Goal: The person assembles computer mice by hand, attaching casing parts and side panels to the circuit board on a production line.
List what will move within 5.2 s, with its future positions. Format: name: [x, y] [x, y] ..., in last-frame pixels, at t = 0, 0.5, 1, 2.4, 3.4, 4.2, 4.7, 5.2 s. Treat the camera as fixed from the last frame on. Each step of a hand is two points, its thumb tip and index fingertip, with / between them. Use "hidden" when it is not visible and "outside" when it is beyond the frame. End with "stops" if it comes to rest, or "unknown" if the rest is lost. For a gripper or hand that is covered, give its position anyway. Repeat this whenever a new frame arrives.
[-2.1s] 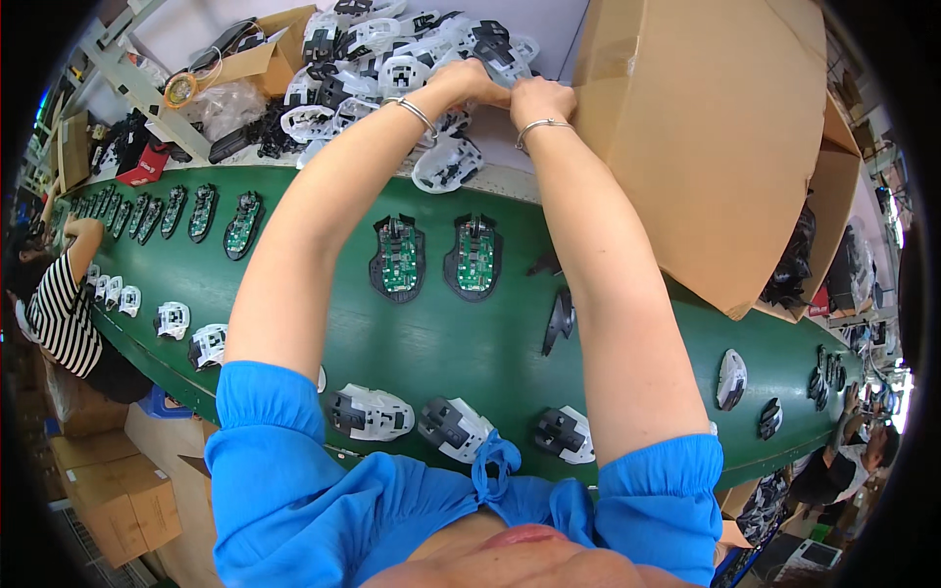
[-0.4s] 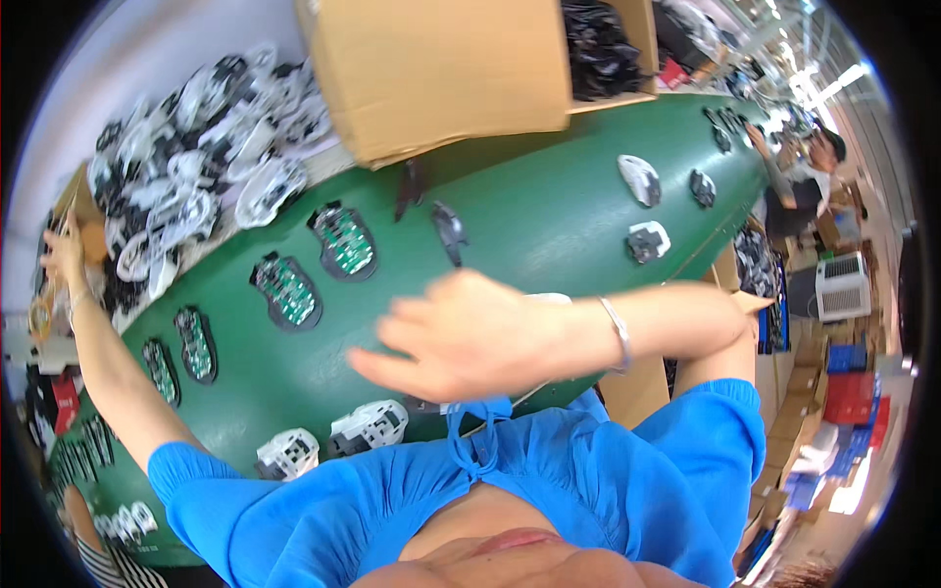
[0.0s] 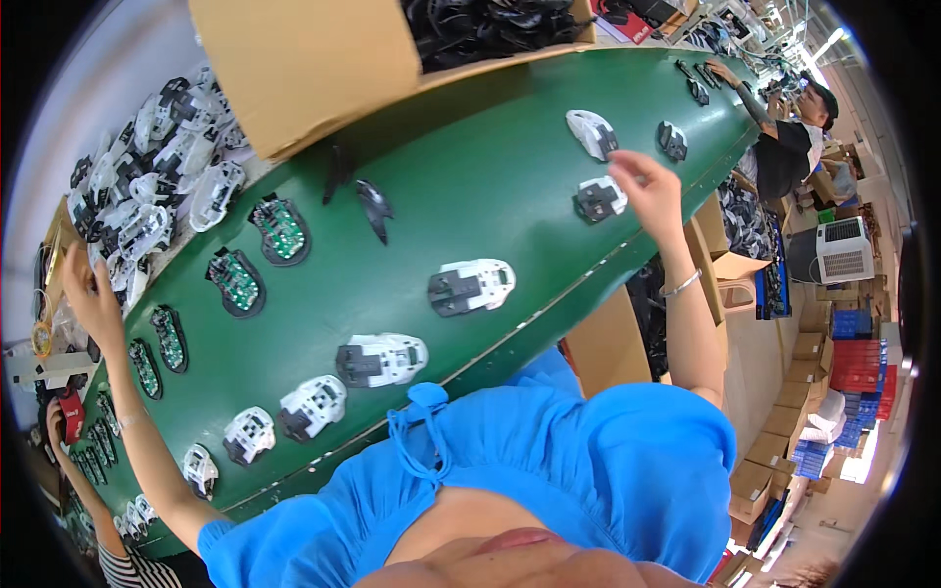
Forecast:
white and black mouse shell: [470, 287] [470, 287] [470, 287] [470, 287] [470, 287] [470, 287] [470, 287] [342, 362]
white and black mouse shell: [381, 360] [381, 360] [416, 359] [281, 486] hidden [133, 466] stops
white and black mouse shell: [672, 141] [664, 144] [660, 130] [259, 417] [141, 451] stops
white and black mouse shell: [600, 198] [600, 198] [600, 198] [616, 224] [193, 423] stops
white and black mouse shell: [593, 134] [593, 134] [593, 134] [603, 190] [216, 467] stops
black mouse side panel: [373, 209] [373, 209] [373, 209] [373, 209] [373, 209] [382, 215] [392, 182] [429, 232]
black mouse side panel: [337, 171] [337, 171] [337, 171] [337, 171] [337, 171] [338, 227] [286, 311] [286, 311]
left hand: [97, 262]/[81, 248] [413, 399]/[385, 338] [453, 397]/[395, 335] [257, 548]/[271, 448] [120, 418]/[109, 410] [339, 246]/[342, 217] [298, 419]/[254, 396] [312, 382]/[334, 334]
right hand: [613, 170]/[615, 153] [662, 136]/[692, 155] [651, 149]/[675, 128] [639, 252]/[612, 206] [245, 450]/[205, 442] [415, 207]/[394, 203] [406, 190]/[399, 182] [444, 245]/[430, 239]

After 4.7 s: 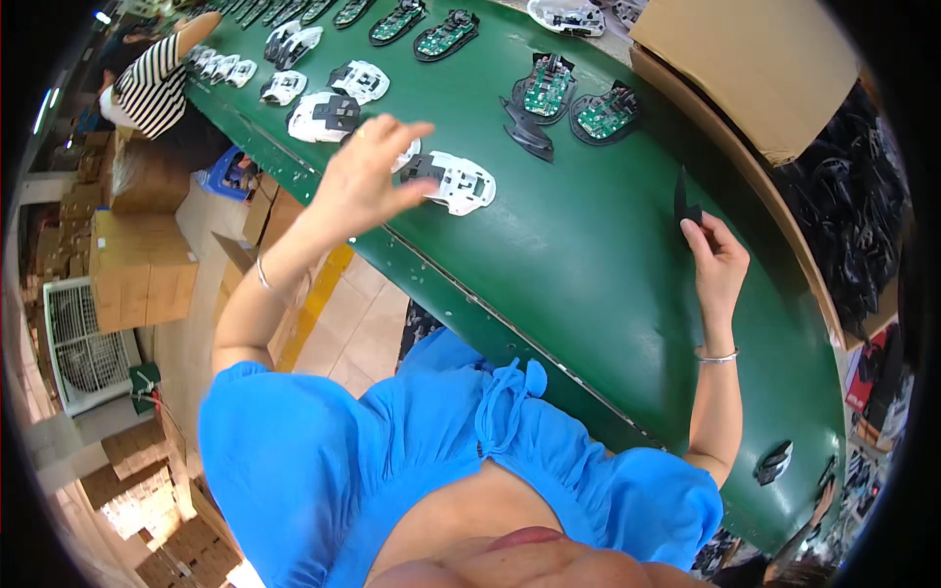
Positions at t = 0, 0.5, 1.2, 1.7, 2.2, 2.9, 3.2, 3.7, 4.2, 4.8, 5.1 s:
white and black mouse shell: [448, 182] [495, 212] [544, 256] [568, 262] [605, 260] [591, 294] [584, 305] [575, 315] [566, 302] [580, 292] [627, 276]
black mouse side panel: [685, 206] [658, 261] [634, 287] [651, 312] [629, 294] [602, 329] [594, 338] [583, 345] [564, 334] [582, 330] hidden
left hand: [421, 184]/[428, 131] [465, 188]/[527, 195] [546, 241]/[561, 214] [569, 251]/[580, 225] [613, 296]/[603, 213] [571, 351]/[597, 239] [548, 351]/[594, 246] [524, 337]/[590, 278] [505, 333]/[589, 268] [490, 317]/[620, 262] [491, 193]/[589, 214]
right hand: [686, 224]/[689, 213] [656, 281]/[655, 264] [624, 281]/[644, 284] [643, 310]/[638, 286] [635, 295]/[643, 260] [614, 327]/[615, 294] [591, 341]/[605, 305] [563, 351]/[587, 293] [594, 323]/[592, 285] [626, 339]/[623, 286] [587, 307]/[616, 305]

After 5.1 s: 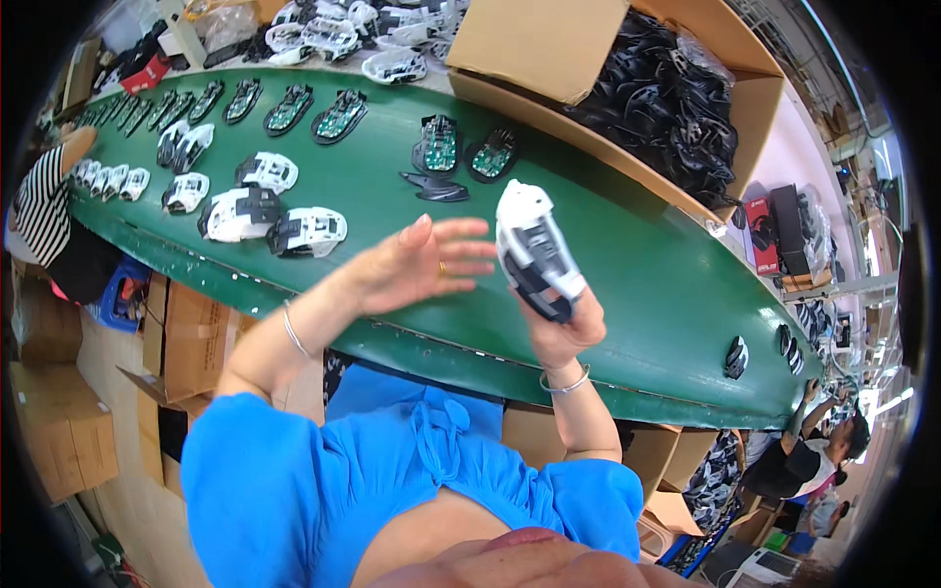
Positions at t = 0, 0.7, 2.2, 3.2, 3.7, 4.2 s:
white and black mouse shell: [537, 250] [472, 240] [482, 246] [467, 232] [457, 223] [459, 222]
black mouse side panel: hidden hidden [489, 263] [485, 245] [474, 236] [476, 243]
left hand: [429, 216]/[492, 220] [459, 223]/[493, 229] [467, 221]/[482, 237] [474, 282]/[457, 219] [462, 271]/[447, 212] [464, 271]/[434, 197]
right hand: [516, 288]/[538, 273] [658, 105]/[669, 111] [495, 267]/[503, 251] [483, 245]/[508, 191] [470, 227]/[488, 204] [491, 210]/[477, 226]

